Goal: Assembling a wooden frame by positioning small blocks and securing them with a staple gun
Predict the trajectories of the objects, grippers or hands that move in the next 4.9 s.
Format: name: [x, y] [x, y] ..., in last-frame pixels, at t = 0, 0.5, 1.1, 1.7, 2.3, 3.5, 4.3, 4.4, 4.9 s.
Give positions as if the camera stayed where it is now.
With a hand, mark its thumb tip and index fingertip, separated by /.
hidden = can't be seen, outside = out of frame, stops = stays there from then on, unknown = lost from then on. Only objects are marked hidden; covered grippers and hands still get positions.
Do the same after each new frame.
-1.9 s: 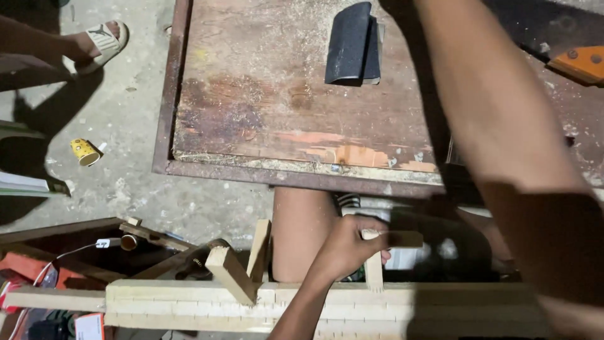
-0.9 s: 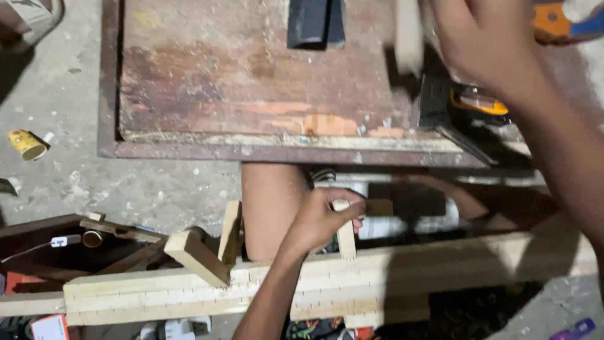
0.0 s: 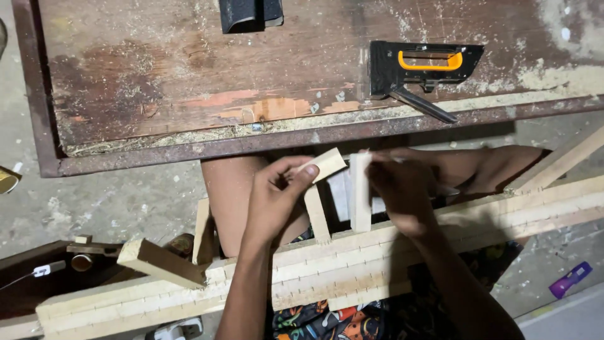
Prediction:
short wooden block: [323, 166] [317, 168] [316, 179] [323, 180] [327, 186] [336, 191] [345, 179] stops
long wooden block: [361, 192] [345, 195] [341, 192] [343, 191] [354, 187] [368, 180] [408, 177] [385, 184] [373, 189]
left hand: [318, 169]/[315, 156] [309, 164]/[310, 155] [306, 173]/[309, 167] [314, 176]/[315, 167] [320, 182]/[321, 169] [330, 193]/[330, 180] [337, 180]/[336, 173] stops
right hand: [376, 179]/[375, 176] [331, 187]/[323, 192] [333, 184]/[340, 189] [341, 184]/[346, 189] [335, 180]/[334, 185] [379, 185]/[369, 171] [422, 209]/[427, 189] [410, 209]/[414, 196] [376, 215]/[384, 215]

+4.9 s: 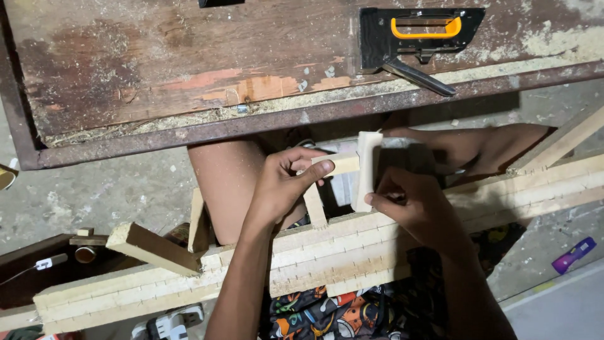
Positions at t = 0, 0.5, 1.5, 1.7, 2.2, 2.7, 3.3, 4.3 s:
left hand: [331, 165]/[327, 152] [335, 164]/[329, 155] [332, 161]/[327, 158] [336, 164]/[332, 161] [335, 165]/[330, 164] [336, 167]/[331, 167] [332, 171]/[331, 166] [324, 174]/[330, 159]
right hand: [372, 199]/[380, 198] [367, 199]/[374, 169] [371, 200]/[373, 170] [369, 204]/[372, 170] [374, 202]/[373, 171] [371, 203]/[370, 171] [372, 202]/[370, 172] [375, 201]/[373, 175]

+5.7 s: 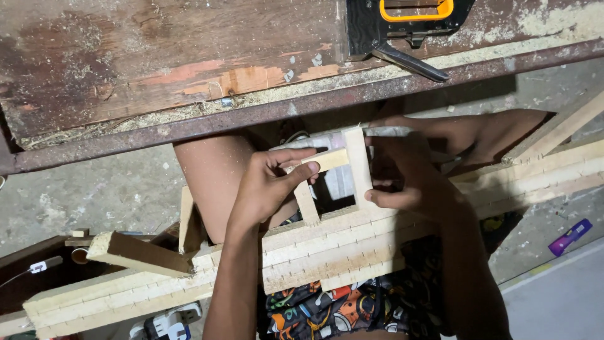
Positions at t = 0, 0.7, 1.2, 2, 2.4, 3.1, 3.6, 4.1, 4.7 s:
short wooden block: [329, 161] [329, 160] [329, 161] [328, 163] [326, 163] [319, 168] stops
long wooden block: [359, 168] [358, 167] [359, 167] [390, 120] [288, 7] [298, 14] stops
left hand: [317, 167]/[319, 149] [320, 167]/[320, 148] [318, 168]/[320, 150] [317, 169]/[319, 154] [313, 171]/[315, 156] [311, 182]/[314, 153] [310, 181]/[313, 154] [312, 177]/[313, 154] [315, 186]/[314, 161]
right hand: [362, 206]/[358, 155] [361, 198]/[353, 145] [358, 202]/[352, 147] [394, 152]/[399, 105] [317, 31]/[308, 5] [326, 178]/[315, 159] [328, 175]/[318, 161] [330, 176]/[317, 163] [326, 178]/[314, 165]

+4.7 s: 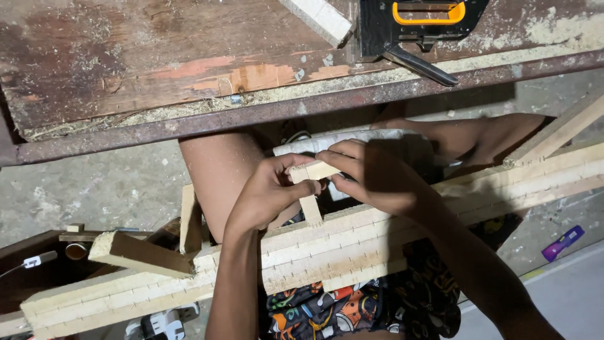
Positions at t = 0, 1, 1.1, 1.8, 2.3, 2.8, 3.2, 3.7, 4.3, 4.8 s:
short wooden block: [324, 169] [329, 166] [329, 166] [329, 163] [327, 163] [329, 164] stops
black and orange staple gun: [421, 25] [404, 25] [405, 25] [382, 228] [343, 234] [334, 229] [337, 228] stops
left hand: [323, 186]/[322, 161] [314, 181]/[320, 181] [314, 181]/[319, 177] [313, 175]/[307, 170] [308, 171]/[301, 172] [317, 167]/[298, 170] [317, 165]/[303, 171] [316, 161]/[310, 169] [312, 159]/[307, 168] [317, 161]/[313, 168]
right hand: [334, 179]/[322, 165] [402, 71]/[417, 23] [399, 73]/[421, 28] [398, 247]/[381, 236] [337, 246]/[342, 253] [324, 244]/[327, 246] [334, 244]/[331, 243] [334, 239]/[337, 235] stops

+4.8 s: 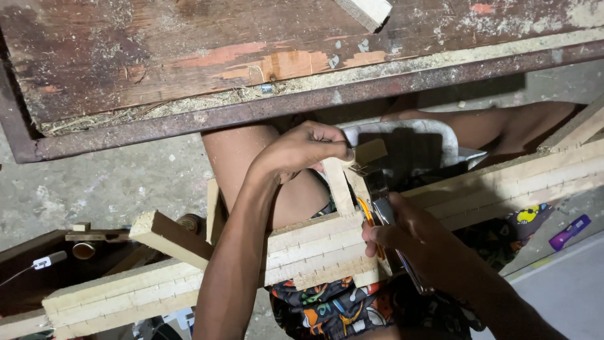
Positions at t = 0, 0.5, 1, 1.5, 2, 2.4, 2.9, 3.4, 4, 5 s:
black and orange staple gun: [377, 220] [377, 219] [368, 216] [367, 217] [366, 214] [365, 213] [359, 211] [361, 208] [408, 215] [365, 211]
left hand: [349, 152]/[345, 159] [345, 152]/[341, 160] [341, 152]/[335, 159] [329, 154]/[326, 157] [342, 155]/[338, 162] [337, 157]/[338, 161] [337, 156]/[333, 164] [350, 159]/[344, 163] [348, 159]/[336, 165] [331, 154]/[330, 160]
right hand: [371, 232]/[368, 230] [371, 227]/[366, 228] [359, 231]/[364, 236] [363, 229]/[368, 248] [349, 217]/[363, 246] [351, 218]/[362, 240] [352, 231]/[350, 216] [343, 217]/[362, 232] [404, 220]/[418, 249] [356, 225]/[373, 248]

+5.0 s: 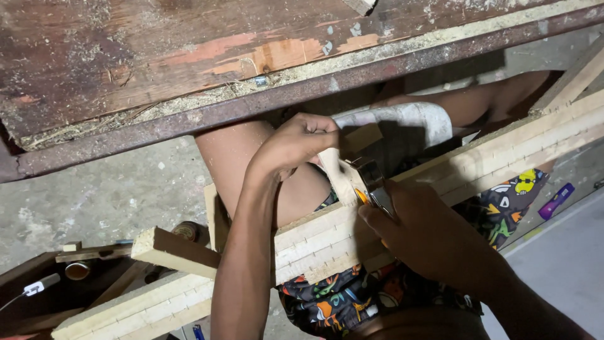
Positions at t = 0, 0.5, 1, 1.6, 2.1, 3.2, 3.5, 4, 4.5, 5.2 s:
black and orange staple gun: [372, 195] [365, 193] [362, 192] [408, 197] [381, 192] [360, 185] [359, 184] [357, 185] [366, 190] [412, 196]
left hand: [330, 141]/[330, 148] [328, 143]/[323, 151] [337, 140]/[331, 147] [347, 143]/[336, 149] [343, 145]/[336, 152] [325, 134]/[328, 145] [323, 139]/[319, 142] [336, 136]/[340, 146] [330, 142]/[332, 149] [349, 130]/[354, 136]
right hand: [364, 210]/[383, 231] [356, 205]/[373, 218] [349, 202]/[365, 211] [403, 208]/[419, 229] [377, 212]/[394, 229] [356, 202]/[360, 204] [356, 202]/[359, 203] [347, 191]/[365, 207] [355, 203]/[370, 218] [408, 196]/[420, 223]

